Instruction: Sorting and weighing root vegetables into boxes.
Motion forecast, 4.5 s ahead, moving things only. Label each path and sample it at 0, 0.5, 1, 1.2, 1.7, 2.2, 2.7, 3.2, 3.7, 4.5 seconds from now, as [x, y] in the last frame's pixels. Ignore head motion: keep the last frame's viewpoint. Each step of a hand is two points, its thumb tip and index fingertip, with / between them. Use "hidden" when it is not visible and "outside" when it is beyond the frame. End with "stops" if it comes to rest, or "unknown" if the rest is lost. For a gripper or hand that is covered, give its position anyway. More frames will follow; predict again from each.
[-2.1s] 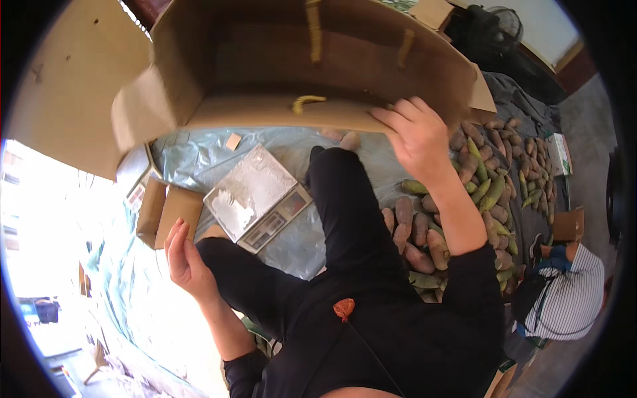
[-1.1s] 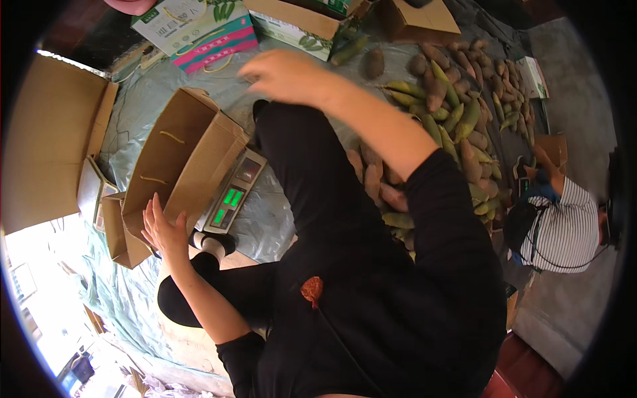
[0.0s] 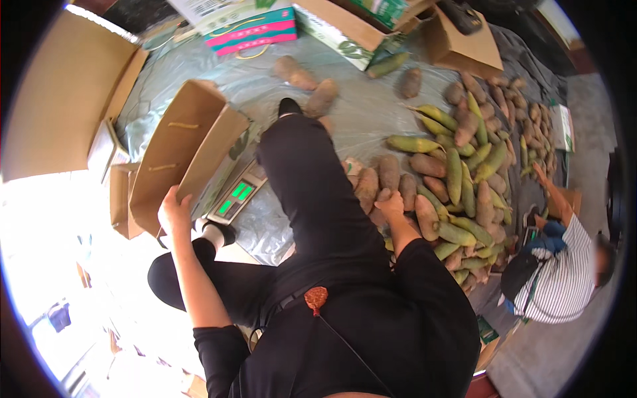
brown root vegetable: [382, 206] [386, 191] [224, 61] [159, 135] hidden hidden hidden hidden [215, 151] [215, 151]
plump brown root vegetable: [427, 217] [427, 217] [427, 217] [427, 217] [427, 217] [427, 217] [421, 214] [421, 213] [414, 178] [175, 158]
left hand: [188, 197]/[179, 188] [187, 201]/[180, 193] [190, 200]/[184, 194] [189, 204]/[183, 197] [189, 203]/[182, 196] [184, 201]/[176, 194] [178, 206]/[169, 200] [185, 203]/[178, 196] [189, 199]/[184, 192] [193, 201]/[189, 194]
right hand: [376, 204]/[393, 194] [387, 189]/[399, 173] [269, 64]/[263, 16] [181, 136]/[156, 115] [207, 150]/[202, 141] [363, 86]/[362, 69] [420, 203]/[430, 189] [416, 212]/[424, 202] [418, 174]/[430, 160] [181, 169]/[162, 148]

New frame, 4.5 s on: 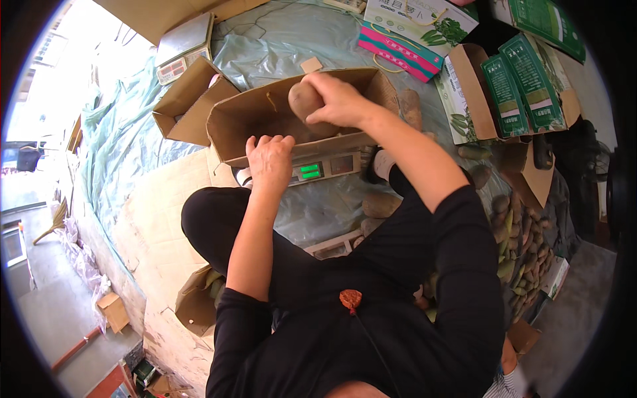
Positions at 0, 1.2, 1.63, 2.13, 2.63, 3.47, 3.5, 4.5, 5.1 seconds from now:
plump brown root vegetable: [310, 105] [288, 126] stops
green radish: [459, 222] [459, 222] [459, 222] [461, 221] [456, 226] [478, 129] [479, 122] [333, 106] [333, 106]
left hand: [287, 154]/[289, 145] [276, 150]/[275, 137] [274, 148]/[271, 137] [273, 152]/[272, 142] [280, 153]/[278, 147] [283, 152]/[282, 143] [282, 152]/[282, 142] [274, 147]/[274, 136] [263, 142]/[258, 131]
right hand: [309, 120]/[305, 87] [463, 194]/[467, 186] [431, 249]/[437, 245] [446, 220]/[447, 215] [441, 218]/[440, 211] [495, 145]/[510, 131] [499, 136]/[515, 121] [421, 215]/[425, 210] [467, 258]/[482, 255]

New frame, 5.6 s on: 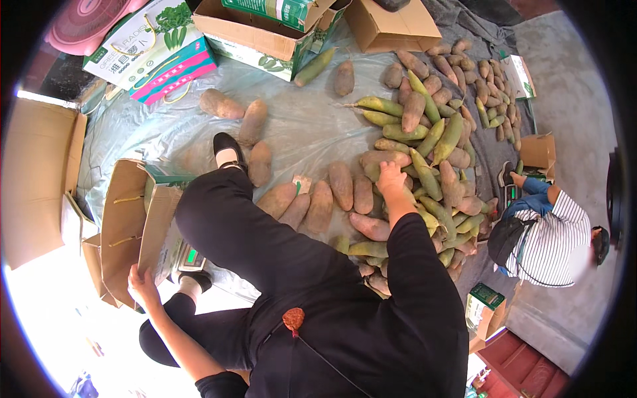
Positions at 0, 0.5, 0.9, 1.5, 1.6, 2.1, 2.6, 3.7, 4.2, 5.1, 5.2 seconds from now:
green radish: [381, 177] [378, 180] [373, 179] [242, 90] [157, 102] [135, 240] [147, 206] stops
green radish: [401, 209] [401, 209] [401, 209] [401, 209] [401, 209] [401, 209] [401, 209] [392, 213] [366, 193] [133, 256] [135, 251]
left hand: [146, 270]/[136, 265] [146, 270]/[137, 264] [149, 273]/[142, 269] [153, 268]/[146, 264] [153, 271]/[145, 265] [154, 265]/[145, 260] [150, 266]/[140, 261] [152, 270]/[142, 265] stops
right hand: [380, 182]/[385, 165] [374, 173]/[373, 167] [366, 182]/[364, 170] [252, 85]/[261, 37] [157, 98]/[154, 42] [110, 252]/[93, 234] [302, 118]/[301, 104] [395, 215]/[393, 205] [361, 180]/[366, 158] [107, 246]/[96, 225] [107, 234]/[101, 213]

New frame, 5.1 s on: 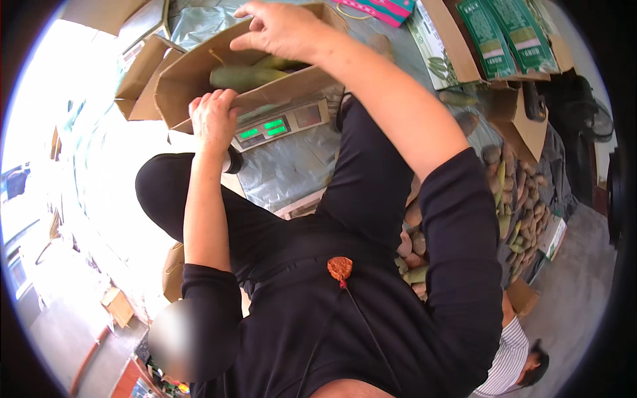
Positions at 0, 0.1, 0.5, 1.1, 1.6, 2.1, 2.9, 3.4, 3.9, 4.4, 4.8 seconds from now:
short brown root vegetable: [415, 207] [415, 207] [415, 207] [415, 207] [415, 207] [412, 207] [404, 29] [228, 83] stops
left hand: [235, 109]/[235, 98] [231, 110]/[229, 97] [224, 107]/[220, 92] [224, 103]/[218, 90] [221, 111]/[217, 99] [227, 109]/[224, 99] [236, 107]/[234, 97] [238, 107]/[237, 94] [233, 104]/[231, 89] [229, 107]/[228, 89] [227, 108]/[225, 91]
right hand: [245, 40]/[249, 14] [266, 31]/[272, 12] [442, 144]/[445, 140] [406, 238]/[411, 237] [402, 212]/[414, 215] [407, 205]/[408, 211] [412, 60]/[415, 34] [247, 64]/[248, 32] [355, 33]/[357, 18] [362, 36]/[362, 27] [357, 36]/[358, 26]

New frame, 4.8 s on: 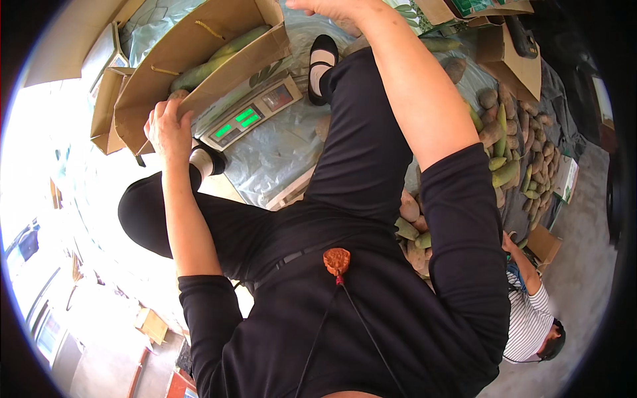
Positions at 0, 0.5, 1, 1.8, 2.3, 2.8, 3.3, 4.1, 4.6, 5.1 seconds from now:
pinkish root vegetable: [405, 200] [405, 200] [405, 200] [405, 200] [405, 200] [405, 200] [403, 193] [390, 183] [391, 183] [401, 200]
left hand: [187, 114]/[180, 99] [187, 114]/[179, 98] [186, 113]/[179, 95] [121, 140]/[111, 129] [126, 136]/[119, 123] [122, 133]/[117, 123] [120, 132]/[115, 122] [126, 132]/[120, 120] [124, 133]/[119, 122] [116, 137]/[111, 129]
right hand: [294, 2]/outside [292, 5]/outside [295, 2]/outside [288, 4]/outside [280, 6]/outside [354, 6]/outside [394, 189]/[398, 188] [382, 178]/[383, 174] [384, 178]/[385, 174] [431, 171]/[435, 166]

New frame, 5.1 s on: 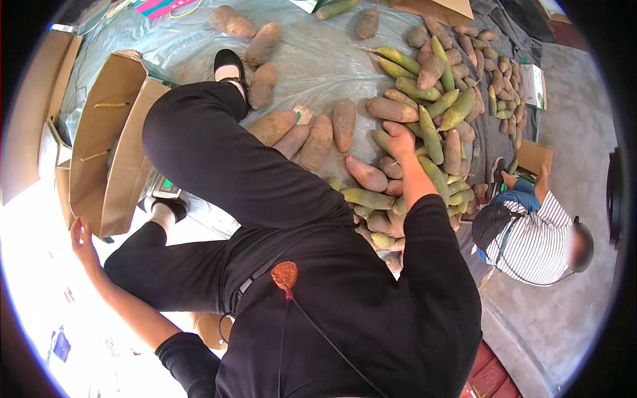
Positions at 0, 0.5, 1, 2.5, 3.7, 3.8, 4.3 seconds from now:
pinkish root vegetable: [366, 174] [366, 174] [366, 174] hidden [346, 165] [348, 168] [366, 174]
long green radish: [434, 177] [429, 168] [427, 165] [92, 127] [121, 118] stops
left hand: [84, 223]/[79, 218] [83, 232]/[77, 227] [85, 230]/[80, 224] [98, 222]/[89, 215] [91, 225]/[85, 219] stops
right hand: [383, 134]/[386, 128] [422, 153]/[439, 139] [427, 149]/[443, 138] [109, 90]/[93, 70] [335, 167]/[336, 162] [331, 171]/[333, 166] [357, 174]/[359, 170]

